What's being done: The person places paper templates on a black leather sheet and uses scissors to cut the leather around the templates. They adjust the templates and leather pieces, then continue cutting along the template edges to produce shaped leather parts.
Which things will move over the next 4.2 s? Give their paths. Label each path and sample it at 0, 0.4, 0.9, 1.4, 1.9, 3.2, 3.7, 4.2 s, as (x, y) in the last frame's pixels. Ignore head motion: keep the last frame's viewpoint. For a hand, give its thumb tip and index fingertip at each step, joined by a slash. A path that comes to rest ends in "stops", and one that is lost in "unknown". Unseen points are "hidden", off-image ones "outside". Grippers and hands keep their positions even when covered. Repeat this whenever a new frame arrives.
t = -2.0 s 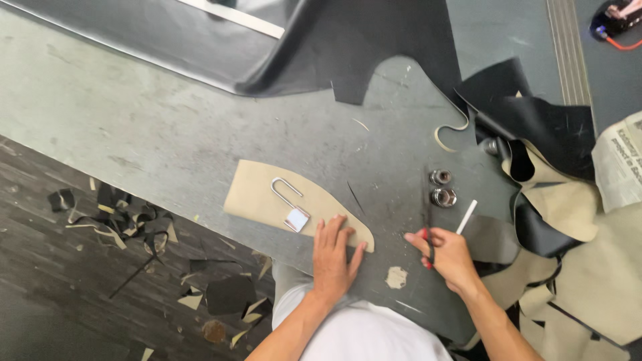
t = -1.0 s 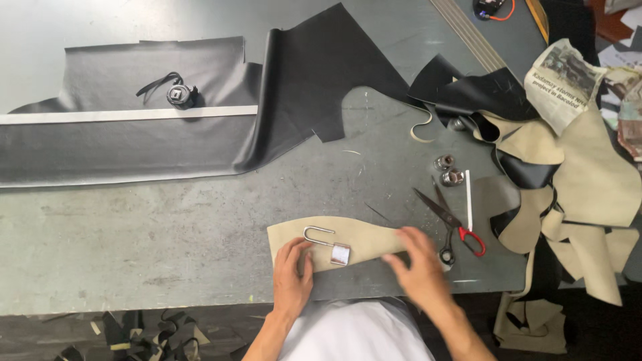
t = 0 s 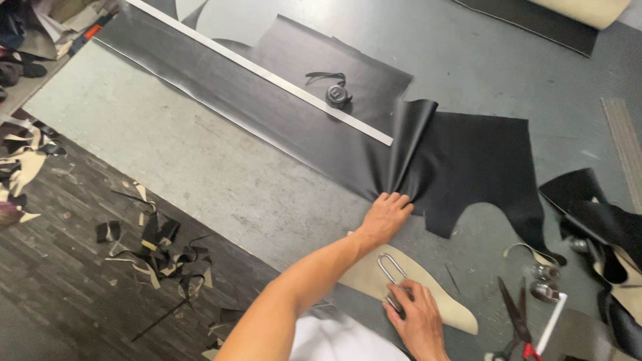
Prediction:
silver padlock: (395, 281) (422, 293) (504, 313) (501, 325) stops
small rounded beige and black leather piece: (406, 286) (406, 286) (406, 286) (381, 292) (386, 263) (480, 107) stops
large black leather sheet: (326, 125) (351, 137) (352, 151) (355, 157) (310, 140) (280, 173) (275, 169) (269, 153)
long metal ruler: (259, 72) (259, 72) (259, 72) (259, 72) (259, 72) (259, 72) (220, 120) (220, 103)
black tape measure: (337, 95) (337, 95) (337, 95) (337, 95) (337, 95) (337, 95) (337, 95) (288, 91)
left hand: (406, 219)/(415, 204) (408, 232)/(410, 227) (393, 244)/(392, 240) (342, 188)/(345, 183) (257, 105)/(246, 83) (187, 119)/(163, 92) (180, 124)/(157, 97) (176, 128)/(155, 100)
right hand: (386, 307)/(390, 286) (416, 315)/(419, 298) (484, 324)/(495, 314) (421, 320)/(445, 300) (401, 254)/(405, 252) (413, 217)/(443, 212) (278, 153)/(287, 122) (276, 116)/(280, 99)

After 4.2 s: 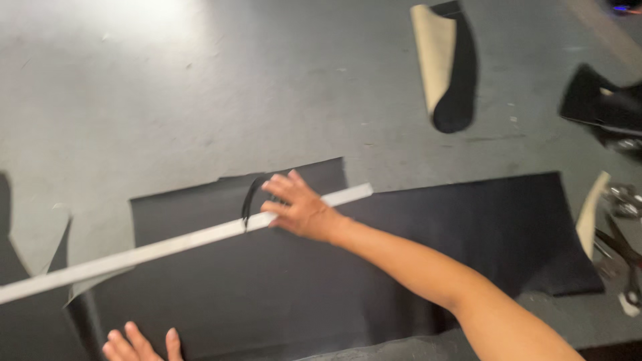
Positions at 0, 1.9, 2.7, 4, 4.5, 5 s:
large black leather sheet: (301, 271) (308, 263) (320, 253) stops
long metal ruler: (186, 242) (291, 73) stops
black tape measure: (273, 199) (401, 93) stops
pointed beige template with black back: (620, 108) (620, 108) (620, 108) outside outside (580, 206)
right hand: (270, 224)/(263, 206) (557, 302)/(581, 282) outside/(620, 345) outside outside outside

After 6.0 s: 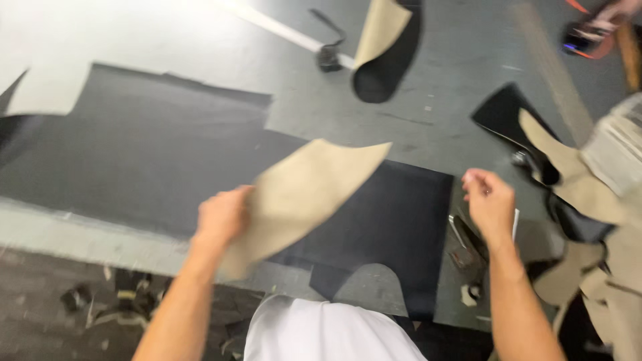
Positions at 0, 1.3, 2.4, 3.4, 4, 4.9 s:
large black leather sheet: (196, 175) (196, 175) (161, 132) (231, 153) (210, 155) (210, 155)
long pointed beige template with black back: (532, 140) (437, 117) (144, 197) (223, 212) (173, 199) (166, 197)
left hand: (243, 207)/(250, 185) (345, 217)/(313, 159) outside (148, 240)/(141, 222) (76, 188)/(55, 165) (68, 210)/(60, 194)
right hand: (466, 174)/(465, 171) (484, 74)/(489, 60) (189, 180)/(195, 155) (272, 198)/(286, 174) (225, 229)/(247, 202) (231, 227)/(246, 201)

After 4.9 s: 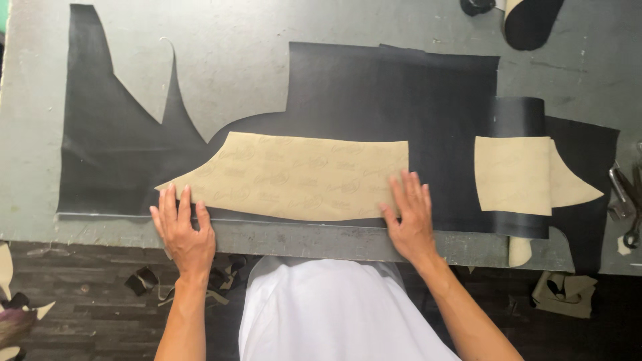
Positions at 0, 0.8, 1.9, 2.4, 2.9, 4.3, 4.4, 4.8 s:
large black leather sheet: (336, 120) (336, 120) (336, 120) (336, 120) (336, 120) (336, 120) (336, 120) (367, 147)
pointed beige template with black back: (530, 176) (530, 176) (530, 176) (530, 176) (530, 176) (424, 110) stops
left hand: (202, 202)/(187, 185) (243, 196)/(217, 173) (235, 191)/(212, 167) (282, 194)/(267, 167) (283, 196)/(271, 170) (369, 110)/(348, 75) (374, 113)/(353, 77) (370, 109)/(359, 95)
right hand: (384, 203)/(397, 174) (383, 203)/(393, 176) (376, 219)/(392, 188) (389, 189)/(410, 172) (392, 192)/(408, 174) (465, 130)/(472, 115) (506, 131)/(516, 119) (519, 134)/(541, 122)

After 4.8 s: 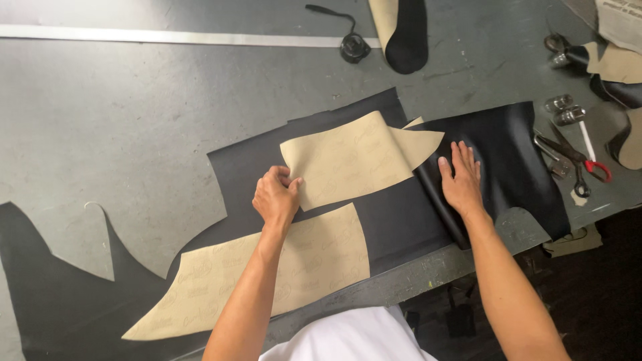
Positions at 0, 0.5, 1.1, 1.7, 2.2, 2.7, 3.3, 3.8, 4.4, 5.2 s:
large black leather sheet: (311, 216) (322, 208) (287, 211) stops
pointed beige template with black back: (353, 160) (332, 163) (330, 162) (314, 168) (310, 162) stops
left hand: (302, 176)/(287, 168) (255, 176)/(239, 169) (240, 185)/(224, 175) (265, 220)/(255, 199) (258, 218)/(247, 197) (238, 293)/(218, 277) (186, 333)/(163, 323) (193, 325)/(168, 316) (185, 328)/(159, 318) (333, 257)/(320, 242)
right hand: (438, 149)/(452, 129) (478, 125)/(500, 101) (365, 166)/(370, 135) (349, 168)/(354, 135) (349, 161)/(355, 127) (356, 228)/(362, 225) (352, 235)/(364, 227) (352, 232)/(363, 227) (350, 230)/(360, 218) (572, 163)/(575, 158)

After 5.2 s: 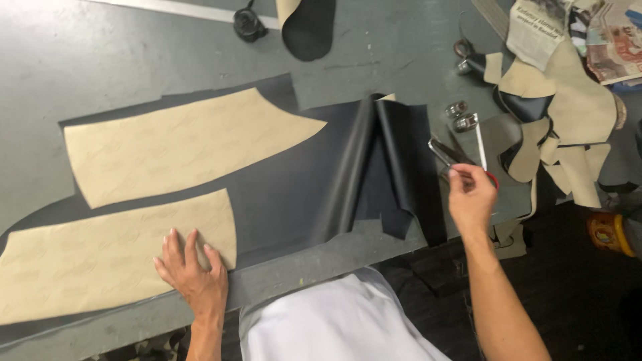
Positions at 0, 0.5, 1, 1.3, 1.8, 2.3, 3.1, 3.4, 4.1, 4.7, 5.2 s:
red-handled scissors: (463, 162) (463, 162) (463, 162) (463, 162) (463, 162) (463, 162) (463, 162) (463, 162) (471, 187) (332, 277) (288, 341)
silver padlock: (443, 160) (447, 162) (470, 107) (463, 101) (460, 87) (114, 264) (93, 256) stops
chrome socket: (456, 109) (456, 109) (456, 109) (456, 110) (452, 98) (111, 272) outside outside stops
wide chrome socket: (465, 122) (465, 122) (464, 120) (463, 118) (455, 113) (142, 281) (83, 287) (59, 289) (186, 242) (194, 237) (194, 237)
left hand: (206, 247)/(192, 231) (206, 243)/(191, 226) (206, 241)/(190, 224) (206, 241)/(189, 224) (205, 241)/(186, 226) (89, 273)/(117, 245) (4, 295)/outside (76, 265)/(52, 262) (196, 232)/(179, 217) (142, 257)/(112, 237) (154, 260)/(122, 228)
right hand: (448, 167)/(451, 162) (438, 173)/(448, 147) (457, 111)/(472, 88) (442, 110)/(465, 87) (432, 96)/(447, 80) (101, 286)/(107, 255) (162, 238)/(150, 211) (422, 169)/(434, 154) (456, 201)/(476, 174) (315, 323)/(315, 299) outside

